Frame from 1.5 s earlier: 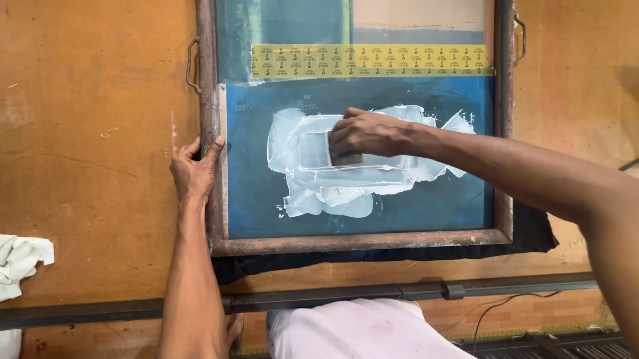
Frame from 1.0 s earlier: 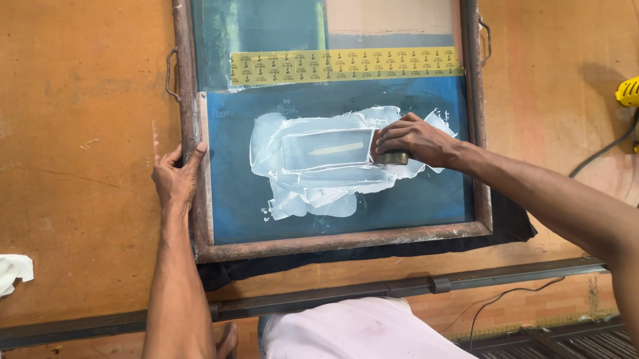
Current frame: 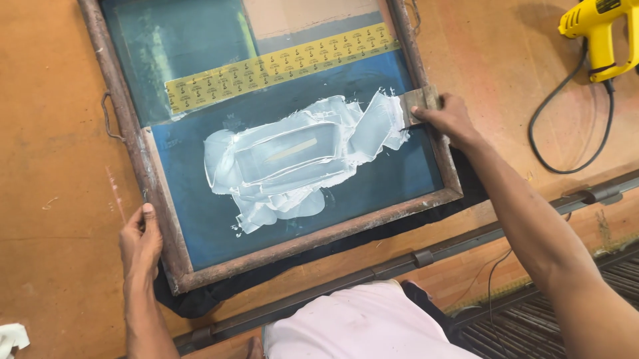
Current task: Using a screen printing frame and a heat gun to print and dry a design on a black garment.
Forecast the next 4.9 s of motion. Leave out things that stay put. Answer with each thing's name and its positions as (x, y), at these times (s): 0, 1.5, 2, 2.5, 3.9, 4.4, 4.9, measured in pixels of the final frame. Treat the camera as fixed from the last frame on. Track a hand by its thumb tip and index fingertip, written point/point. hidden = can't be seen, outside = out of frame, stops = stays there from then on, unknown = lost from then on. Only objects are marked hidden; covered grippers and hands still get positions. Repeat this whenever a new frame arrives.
wooden screen printing frame: (270, 105) (269, 106) (271, 85) (326, 94) stops
small wooden squeegee: (418, 106) (423, 89) (401, 101) (407, 106) stops
yellow heat gun: (602, 28) hidden hidden hidden outside outside outside
left hand: (151, 204)/(145, 203) (118, 183)/(137, 205) unknown
right hand: (416, 110)/(426, 104) (412, 98)/(415, 97) (391, 111)/(403, 105) (444, 123)/(443, 103) outside outside outside

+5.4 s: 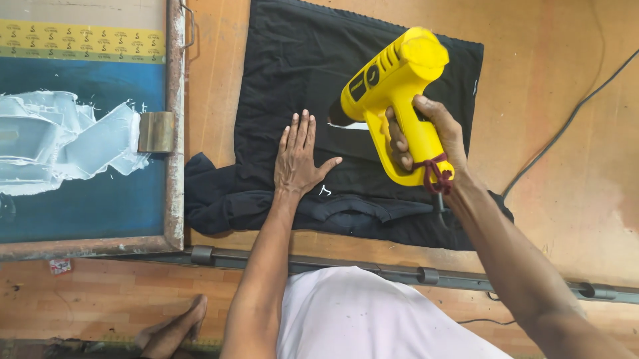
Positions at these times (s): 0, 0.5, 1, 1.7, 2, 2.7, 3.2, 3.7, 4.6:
yellow heat gun: (397, 92) (401, 104) (395, 88) (391, 103) (398, 100) (441, 100) (457, 99) (467, 107) (378, 95)
left hand: (342, 160)/(310, 115) (342, 161)/(310, 116) (340, 159)/(310, 114) (341, 159)/(313, 118) (341, 160)/(313, 117) (341, 160)/(318, 120) (368, 160)/(334, 116) (368, 161)/(331, 120) (351, 160)/(309, 118)
right hand: (421, 98)/(391, 115) (423, 108)/(395, 125) (414, 99)/(384, 117) (412, 108)/(384, 124) (419, 105)/(390, 122) (456, 111)/(424, 124) (476, 110)/(441, 122) (490, 116)/(455, 126) (401, 104)/(371, 120)

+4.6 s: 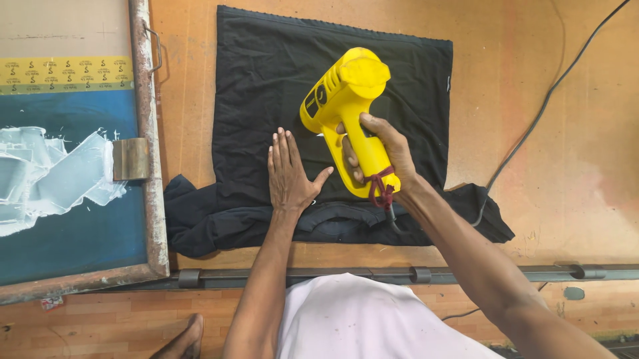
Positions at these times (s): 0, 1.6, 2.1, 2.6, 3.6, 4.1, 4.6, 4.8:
wooden screen printing frame: (72, 132) (72, 132) (72, 132) (72, 132) outside outside outside outside
small wooden squeegee: (131, 160) (131, 160) (131, 160) (131, 160) (141, 154) (124, 153) (126, 148) (124, 144)
yellow heat gun: (347, 108) outside outside (617, 151) hidden hidden (143, 116) (143, 116)
right hand: (370, 115)/(343, 132) (610, 197)/(623, 152) (589, 170)/(598, 156) (569, 166)/(608, 164) (139, 154)/(162, 156) (120, 152)/(146, 152) (118, 151)/(148, 148) (124, 144)/(149, 141)

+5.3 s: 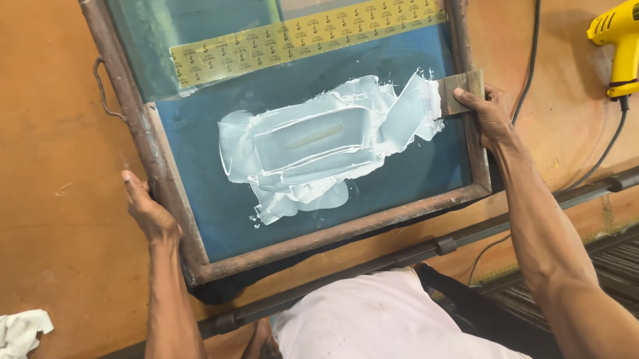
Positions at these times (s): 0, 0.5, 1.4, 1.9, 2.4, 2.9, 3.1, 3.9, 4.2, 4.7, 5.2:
small wooden squeegee: (460, 93) (461, 91) (464, 91) (459, 89) (459, 88) (461, 87) (462, 87) (462, 86) (461, 86) (438, 93) (292, 119)
left hand: (122, 181)/(149, 171) (116, 176)/(162, 183) (116, 182)/(162, 183) (114, 179)/(159, 189) (121, 173)/(148, 187) (128, 171)/(158, 184) (138, 163)/(156, 198) (154, 163)/(164, 196) (152, 163)/(157, 168) (160, 171)/(152, 168) (159, 173)/(151, 167)
right hand: (457, 93)/(455, 88) (456, 92)/(456, 88) (458, 91)/(457, 88) (457, 89)/(456, 86) (456, 88)/(456, 84) (456, 88)/(457, 84) (457, 87)/(458, 83) (456, 88)/(458, 85) (456, 88)/(459, 80) (430, 99)/(457, 79) (309, 114)/(289, 105)

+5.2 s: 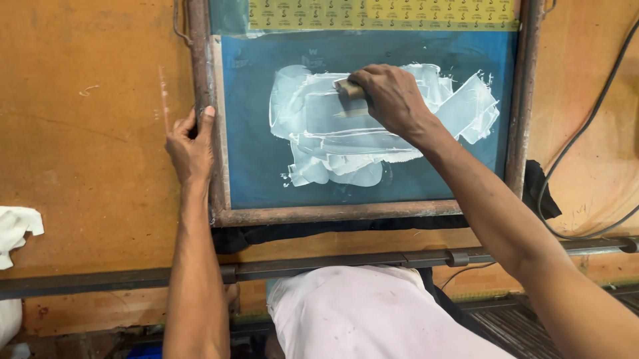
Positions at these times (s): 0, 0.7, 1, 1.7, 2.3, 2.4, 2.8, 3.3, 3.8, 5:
small wooden squeegee: (350, 91) (363, 117) (325, 124) (433, 125) (365, 144) (390, 143) (374, 129) (367, 117) (401, 117) (338, 121)
right hand: (369, 90)/(353, 76) (376, 112)/(360, 113) (331, 125)/(314, 124) (441, 126)/(420, 121) (372, 154)/(354, 157) (403, 148)/(382, 151) (387, 118)/(368, 126) (376, 120)/(357, 120) (409, 104)/(390, 115) (348, 110)/(328, 116)

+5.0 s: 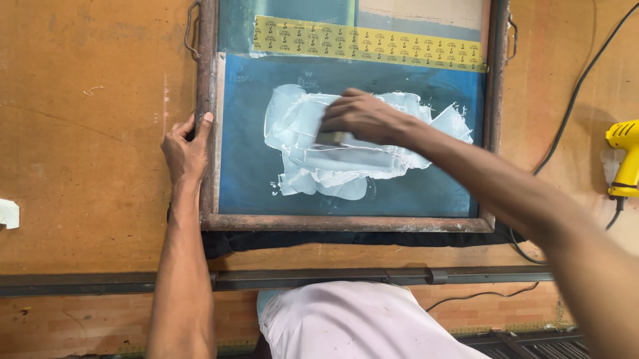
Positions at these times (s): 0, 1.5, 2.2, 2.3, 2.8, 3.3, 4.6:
small wooden squeegee: (330, 136) (373, 116) (358, 137) (376, 140) (336, 138) (358, 136) (481, 132)
right hand: (340, 126)/(322, 131) (365, 123)/(378, 122) (367, 136)/(349, 134) (384, 137)/(368, 136) (345, 131)/(327, 131) (366, 139)/(349, 135) (470, 136)/(493, 126)

